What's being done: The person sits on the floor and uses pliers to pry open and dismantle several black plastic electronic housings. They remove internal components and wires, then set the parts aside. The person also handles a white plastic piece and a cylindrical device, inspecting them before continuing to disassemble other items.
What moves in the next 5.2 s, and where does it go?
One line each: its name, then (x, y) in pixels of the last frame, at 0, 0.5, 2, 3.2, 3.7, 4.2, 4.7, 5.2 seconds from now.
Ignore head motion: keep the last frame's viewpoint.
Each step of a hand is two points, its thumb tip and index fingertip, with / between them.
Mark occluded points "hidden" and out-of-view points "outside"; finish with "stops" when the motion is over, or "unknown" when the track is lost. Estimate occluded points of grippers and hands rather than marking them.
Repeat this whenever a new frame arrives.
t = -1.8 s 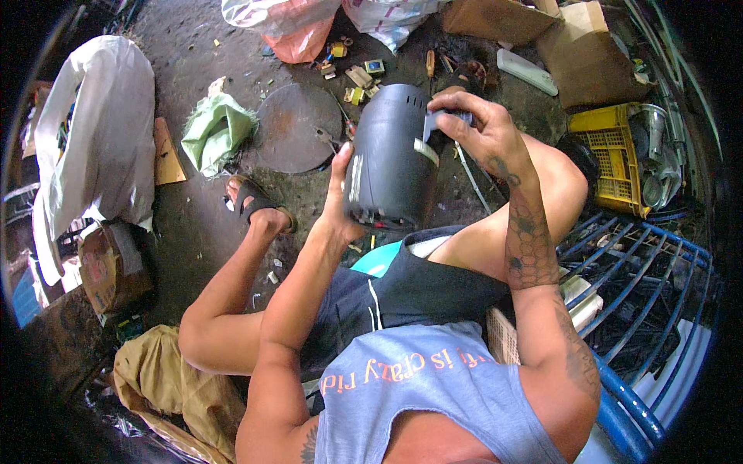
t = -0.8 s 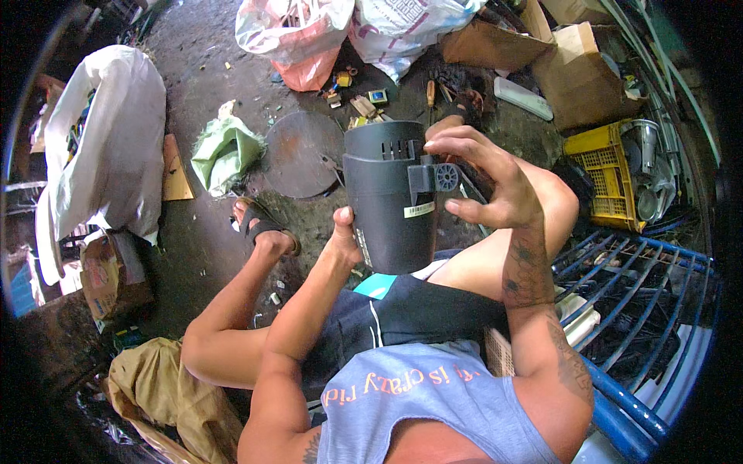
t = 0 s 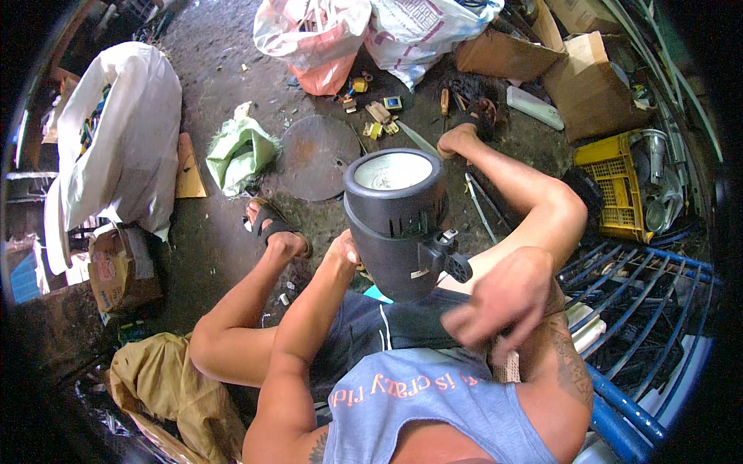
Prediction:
black cylindrical lamp housing: (396, 220) (401, 235) (126, 147) hidden hidden hidden hidden hidden
long black plastic heat sealer: hidden hidden hidden hidden (572, 231) (572, 231) (539, 174) (414, 60)
white paper slip: hidden hidden hidden (545, 219) (545, 219) (545, 219) (497, 184) hidden
small motor with green circuit board: hidden hidden hidden hidden (571, 229) (553, 210) (519, 177) (445, 122)
left hand: (351, 224)/(405, 196) (352, 203)/(404, 190) (126, 160)/(123, 146) (176, 174)/(172, 154) (173, 157)/(174, 145) (191, 164)/(187, 153) (229, 147)/(226, 125) (415, 83)/(387, 44)
right hand: (498, 362)/(476, 339) (483, 353)/(480, 320) (411, 211)/(416, 194) (533, 225)/(528, 201) (527, 200)/(535, 213) (557, 208)/(575, 244) (534, 199)/(532, 192) (411, 132)/(468, 92)

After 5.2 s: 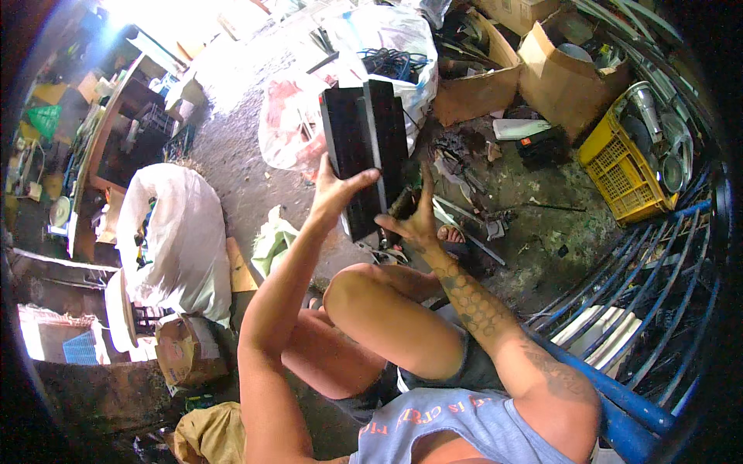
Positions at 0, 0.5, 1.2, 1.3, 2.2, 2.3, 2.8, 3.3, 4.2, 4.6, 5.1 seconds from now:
long black plastic heat sealer: (366, 157) (301, 197) (279, 268) (280, 266) (303, 259) (309, 260) (289, 276) (297, 274) (295, 270) (312, 271) (309, 268)
dark metal pliers: (375, 254) (375, 254) (375, 254) (375, 254) (352, 242) (354, 242) (333, 213) (354, 212) (343, 213) (353, 214) (363, 233)
small motor with green circuit board: (403, 200) (444, 203) (493, 233) stops
black power cord: hidden hidden (349, 229) (346, 232) (363, 232) (365, 233) (368, 227) (371, 223) (374, 239) (371, 221) (371, 230)
left hand: (372, 176)/(348, 147) (278, 190)/(274, 176) (253, 260)/(249, 253) (254, 261)/(248, 253) (278, 270)/(265, 253) (282, 270)/(269, 254) (283, 265)/(292, 272) (271, 262)/(278, 272) (287, 261)/(298, 272) (282, 259)/(287, 273) (278, 255)/(275, 264)
right hand: (381, 216)/(425, 161) (446, 195)/(445, 187) (389, 279)/(388, 256) (386, 274)/(380, 254) (372, 265)/(358, 253) (369, 262)/(359, 248) (363, 239)/(366, 238) (373, 241)/(360, 236) (369, 246)/(368, 242) (375, 241)/(357, 224) (388, 252)/(381, 242)

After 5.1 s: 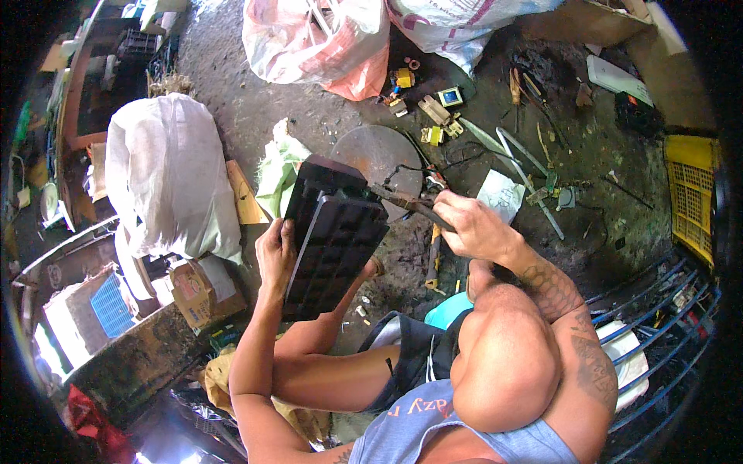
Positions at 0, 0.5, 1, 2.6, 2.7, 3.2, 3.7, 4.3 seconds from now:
long black plastic heat sealer: (331, 238) (330, 252) (325, 239) (322, 239) (308, 236) (191, 204) hidden hidden
dark metal pliers: (412, 205) (408, 205) (421, 182) (396, 206) (406, 199) (473, 202) (485, 217) (518, 242)
black power cord: (414, 168) (453, 170) (424, 152) (408, 168) (408, 168) (408, 168) (408, 168) (516, 175)
left hand: (286, 221)/(283, 229) (322, 228)/(335, 237) (291, 221)/(297, 227) (281, 228)/(280, 224) (274, 223)/(283, 220) (177, 211)/(189, 196) (376, 178)/(376, 165) (512, 183)/(510, 176)
right hand: (444, 229)/(435, 213) (442, 246)/(440, 244) (436, 216)/(415, 198) (395, 236)/(399, 225) (407, 246)/(412, 247) (471, 215)/(473, 223) (495, 236)/(497, 220) (553, 203)/(570, 195)

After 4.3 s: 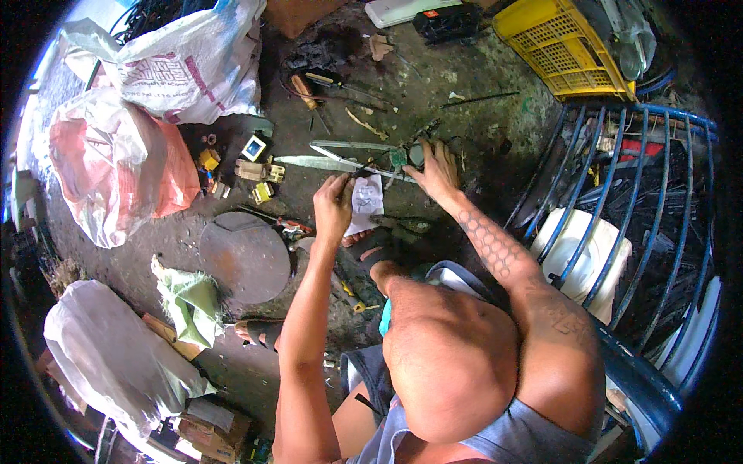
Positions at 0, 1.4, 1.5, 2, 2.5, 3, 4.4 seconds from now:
small motor with green circuit board: (412, 157) (374, 152) (384, 150) (308, 178) (207, 159) stops
black power cord: (352, 175) (253, 252) (262, 250) (254, 255) (237, 264) (197, 312) (204, 199)
left hand: (353, 184)/(349, 178) (263, 261)/(261, 258) (271, 258)/(268, 256) (262, 263)/(258, 260) (242, 269)/(237, 264) (203, 318)/(197, 305) (158, 211)/(162, 188)
right hand: (411, 166)/(423, 146) (371, 159)/(381, 139) (381, 149)/(384, 133) (322, 160)/(316, 155) (277, 196)/(269, 166) (259, 212)/(256, 162) (271, 201)/(252, 190)

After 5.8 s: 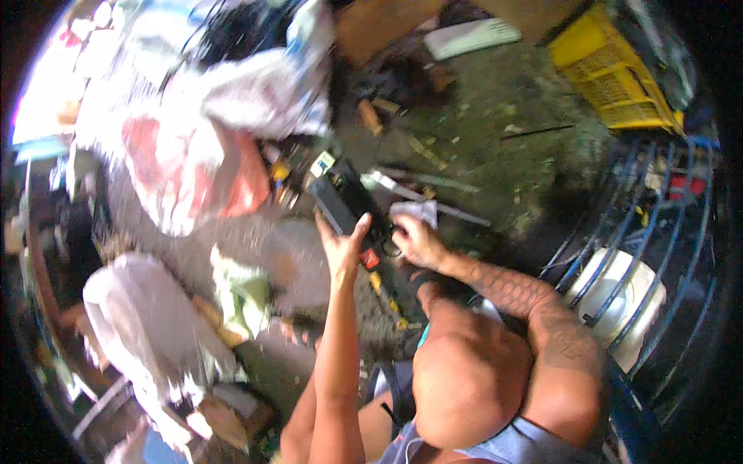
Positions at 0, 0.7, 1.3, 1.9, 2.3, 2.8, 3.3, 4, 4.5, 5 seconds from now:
short black plastic heat sealer: (345, 203) (314, 269) (307, 285) (320, 283) (319, 268) (331, 279) (321, 296) (320, 285) (316, 284) (297, 313)
dark metal pliers: (449, 252) (449, 252) (450, 248) (451, 244) (374, 252) (363, 257) (370, 273) (355, 256) (352, 245) (331, 282)
left hand: (366, 214)/(327, 200) (321, 268)/(298, 255) (295, 293)/(294, 282) (315, 298)/(304, 271) (323, 298)/(282, 257) (333, 301)/(310, 262) (311, 327)/(298, 271) (311, 322)/(301, 274) (305, 314)/(300, 275) (276, 314)/(294, 267)
right hand: (393, 235)/(391, 209) (467, 86)/(466, 85) (417, 242)/(422, 229) (458, 259)/(458, 249) (421, 271)/(387, 254) (403, 272)/(370, 245) (405, 287)/(397, 288) (382, 275)/(368, 268) (381, 270)/(353, 244) (378, 302)/(353, 316)

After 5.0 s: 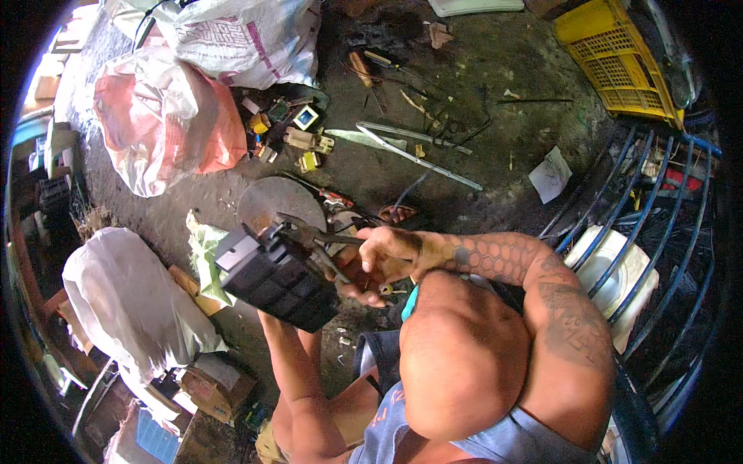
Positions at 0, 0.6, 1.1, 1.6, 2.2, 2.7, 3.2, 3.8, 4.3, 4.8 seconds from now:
short black plastic heat sealer: (276, 278) (286, 256) (287, 262) (294, 252) (279, 258) (302, 239) (296, 255) (295, 254) (304, 234) (289, 235)
dark metal pliers: (316, 241) (337, 220) (332, 231) (349, 195) (341, 233) (338, 186) (366, 209) (352, 222) (348, 222) (358, 202)
left hand: (254, 280)/(273, 227) (274, 271)/(265, 240) (276, 273)/(267, 240) (278, 248)/(283, 224) (272, 263)/(266, 230) (286, 219)/(296, 206) (269, 234)/(291, 226) (267, 235)/(280, 227) (272, 215)/(287, 202) (266, 222)/(261, 210)
right hand: (368, 265)/(339, 281) (366, 242)/(336, 224) (374, 255)/(337, 253) (379, 225)/(343, 193) (376, 253)/(350, 242) (367, 214)/(360, 218) (389, 227)/(355, 195) (381, 240)/(354, 223) (388, 246)/(348, 249) (381, 231)/(351, 201)

